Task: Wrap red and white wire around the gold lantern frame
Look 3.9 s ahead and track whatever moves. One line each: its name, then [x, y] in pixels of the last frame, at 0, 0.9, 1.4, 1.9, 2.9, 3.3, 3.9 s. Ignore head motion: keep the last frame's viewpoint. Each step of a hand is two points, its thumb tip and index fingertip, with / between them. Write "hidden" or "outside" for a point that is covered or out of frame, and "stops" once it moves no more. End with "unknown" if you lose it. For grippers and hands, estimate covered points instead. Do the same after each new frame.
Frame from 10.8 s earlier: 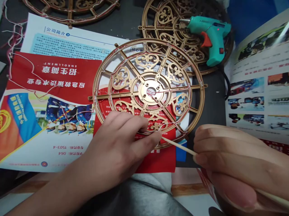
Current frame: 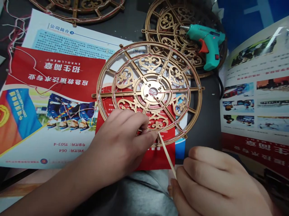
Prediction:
thin wooden stick: hidden [171, 187] [170, 198] [169, 195] [171, 194] [173, 195] [183, 200]

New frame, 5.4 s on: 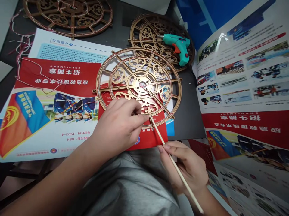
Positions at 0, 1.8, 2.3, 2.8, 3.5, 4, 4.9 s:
thin wooden stick: [174, 162] [211, 146] hidden hidden [219, 97] [219, 91] [213, 93]
left hand: [138, 119]/[146, 121] [140, 119]/[148, 120] [137, 119]/[146, 121] [137, 121]/[143, 124] [139, 120]/[150, 117] [143, 120]/[152, 117] [142, 121]/[154, 116]
right hand: [163, 150]/[165, 150] [168, 138]/[171, 132] unknown

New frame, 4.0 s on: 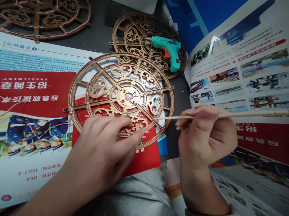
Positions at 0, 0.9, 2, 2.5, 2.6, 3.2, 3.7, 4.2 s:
thin wooden stick: [219, 116] [212, 117] [216, 123] [213, 151] [214, 152] [196, 134] [202, 137] [218, 134]
left hand: [130, 142]/[142, 136] [130, 144]/[143, 135] [132, 144]/[144, 135] [131, 144]/[138, 140] [129, 143]/[134, 143] [118, 146]/[124, 149] [113, 139]/[119, 142] [101, 131]/[107, 129]
right hand: [204, 109]/[190, 115] [199, 111]/[186, 120] [217, 114]/[198, 120] [194, 150]/[179, 144] [192, 150]/[177, 145] [192, 130]/[177, 135] [183, 132]/[173, 133] [189, 124]/[181, 126]

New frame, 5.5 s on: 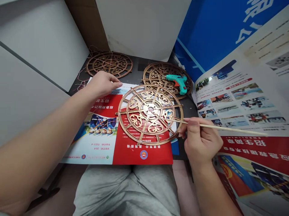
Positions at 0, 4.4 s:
thin wooden stick: [212, 127] [180, 154]
left hand: [121, 86]/[120, 87] [141, 146]/[154, 136]
right hand: [189, 121]/[186, 120] [169, 155]/[169, 149]

